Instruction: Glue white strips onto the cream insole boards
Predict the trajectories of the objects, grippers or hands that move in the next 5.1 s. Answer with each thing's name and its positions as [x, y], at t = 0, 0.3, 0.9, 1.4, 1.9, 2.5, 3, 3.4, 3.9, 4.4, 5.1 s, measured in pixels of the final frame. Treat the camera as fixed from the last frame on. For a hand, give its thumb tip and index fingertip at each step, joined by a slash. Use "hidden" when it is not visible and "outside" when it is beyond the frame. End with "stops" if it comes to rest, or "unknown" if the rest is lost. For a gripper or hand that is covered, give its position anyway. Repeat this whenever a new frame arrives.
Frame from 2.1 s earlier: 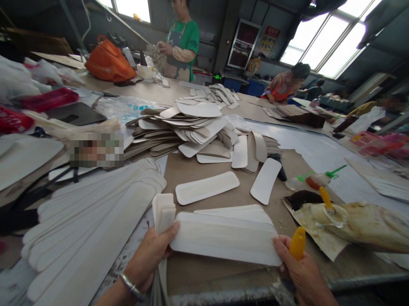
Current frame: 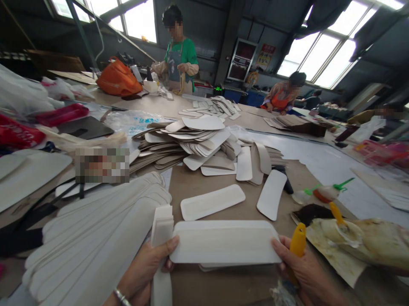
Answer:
yellow-handled glue brush: [297, 248] [284, 208] [288, 251] [247, 248] [243, 255] [254, 271] [231, 275] [241, 261] [232, 255] [239, 256] [280, 270]
bundle of white strips: [162, 231] [168, 207] [176, 229] [193, 230] [193, 231] [191, 232] [188, 232] [188, 230] [188, 244] [188, 250] [179, 243]
cream insole board: [225, 243] [219, 210] [208, 210] stops
thin white strip: [225, 242] [219, 209] [208, 210] stops
thin white strip: hidden hidden hidden hidden hidden hidden hidden hidden hidden [207, 256] [263, 300]
left hand: [182, 236]/[175, 245] [187, 214]/[180, 221] [193, 236]/[186, 251] [202, 248]/[197, 258] [205, 250]/[196, 258] [205, 249]/[194, 264] [202, 250]/[196, 263] [199, 249]/[194, 261] [206, 263]/[199, 283] [211, 266]/[212, 267] [198, 255]/[193, 264]
right hand: [272, 239]/[271, 246] [268, 207]/[269, 218] [289, 230]/[273, 239] [238, 240]/[241, 244] [243, 245]/[244, 250] [249, 261]/[245, 261] [228, 267]/[225, 266] [240, 252]/[241, 257] [217, 255]/[217, 264] [213, 255]/[214, 260] [252, 273]/[258, 284]

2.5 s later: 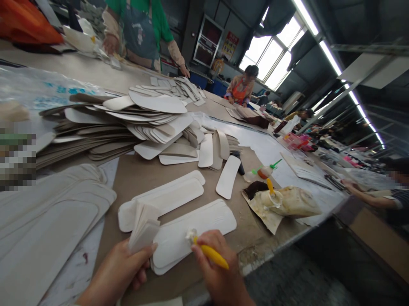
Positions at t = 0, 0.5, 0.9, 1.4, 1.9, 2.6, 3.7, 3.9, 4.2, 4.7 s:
yellow-handled glue brush: [208, 250] [186, 261] [197, 244] [185, 244] [193, 242] [229, 243] [171, 229] [214, 228] [233, 216] [224, 212]
bundle of white strips: [144, 229] [139, 230] [139, 228] [132, 247] [132, 254] [125, 246] [144, 231] [144, 231] [147, 231] [149, 231]
thin white strip: hidden hidden hidden hidden [158, 253] [213, 274] [207, 264] [192, 243] [196, 233] [195, 231]
left hand: [160, 243]/[147, 263] [157, 245]/[149, 261] [153, 245]/[146, 260] [155, 262]/[146, 286] [160, 264]/[165, 262] [150, 253]/[144, 263] [162, 243]/[149, 261] [162, 243]/[147, 265] [164, 243]/[148, 267] [169, 240]/[151, 265]
right hand: [204, 242]/[201, 243] [183, 255]/[180, 255] [196, 237]/[197, 241] [168, 249]/[170, 257] [163, 251]/[167, 253] [205, 254]/[211, 261] [175, 237]/[178, 234] [213, 232]/[214, 236] [233, 218]/[233, 221] [229, 213]/[229, 216]

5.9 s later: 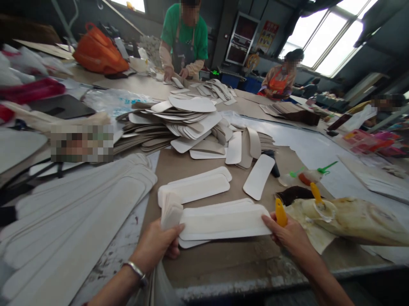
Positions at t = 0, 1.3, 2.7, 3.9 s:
yellow-handled glue brush: [281, 215] [265, 228] [262, 238] [267, 231]
bundle of white strips: [171, 212] [142, 213] [134, 213] [143, 205]
cream insole board: [224, 223] [199, 229] [198, 237] [202, 218]
thin white strip: [224, 223] [200, 229] [201, 237] [201, 218]
left hand: [186, 223]/[175, 236] [161, 220]/[154, 233] [156, 218]/[158, 220] [169, 212]/[162, 218]
right hand: [263, 216]/[267, 221] [247, 222]/[248, 233] [244, 233]/[246, 238] [259, 209]/[256, 222]

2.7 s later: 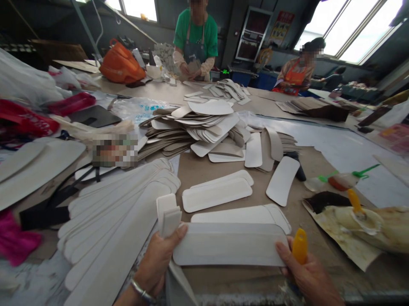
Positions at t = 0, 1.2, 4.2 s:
yellow-handled glue brush: [299, 251] [306, 244] outside
bundle of white strips: [169, 217] [176, 210] [198, 221]
cream insole board: [230, 245] [230, 225] [207, 193]
thin white strip: [230, 244] [229, 224] [207, 193]
left hand: [190, 223]/[189, 224] [201, 218]/[193, 222] [212, 232]/[207, 254]
right hand: [277, 243]/[278, 249] [295, 219]/[291, 232] [408, 247]/outside

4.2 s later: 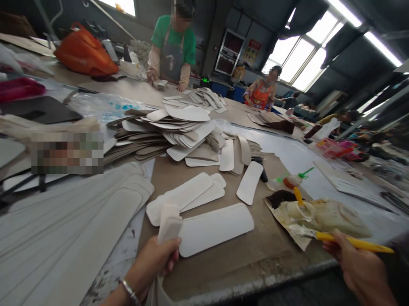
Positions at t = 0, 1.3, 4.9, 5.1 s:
yellow-handled glue brush: [339, 241] [231, 236] hidden [300, 247]
bundle of white strips: [169, 226] [170, 227] hidden [177, 250]
right hand: [324, 225]/[329, 233] [227, 231]/[226, 231] unknown

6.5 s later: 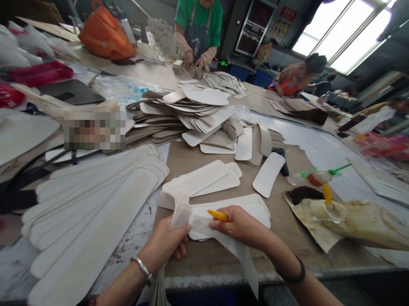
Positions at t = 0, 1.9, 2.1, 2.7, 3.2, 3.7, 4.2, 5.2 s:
yellow-handled glue brush: [219, 216] [263, 209] [261, 208] [259, 207] [264, 208] [278, 213] [292, 216] [294, 228]
bundle of white strips: [180, 212] [185, 212] [186, 213] [187, 213] [188, 213] [187, 213] [172, 214] [163, 214]
cream insole board: [229, 218] [229, 218] [229, 218] [229, 218] [229, 218] [224, 222] [235, 223] [220, 233]
thin white strip: [234, 244] [227, 220] [226, 221] [221, 222] [231, 218] [230, 220] [238, 223] [223, 233]
left hand: [193, 224]/[186, 230] [199, 226]/[188, 243] [199, 226]/[188, 244] unknown
right hand: [212, 223]/[222, 232] [265, 216]/[263, 216] [264, 216]/[262, 215] [264, 215]/[260, 215] [264, 215]/[264, 215] [274, 214]/[272, 220] [275, 215]/[281, 226] [276, 226]/[273, 235]

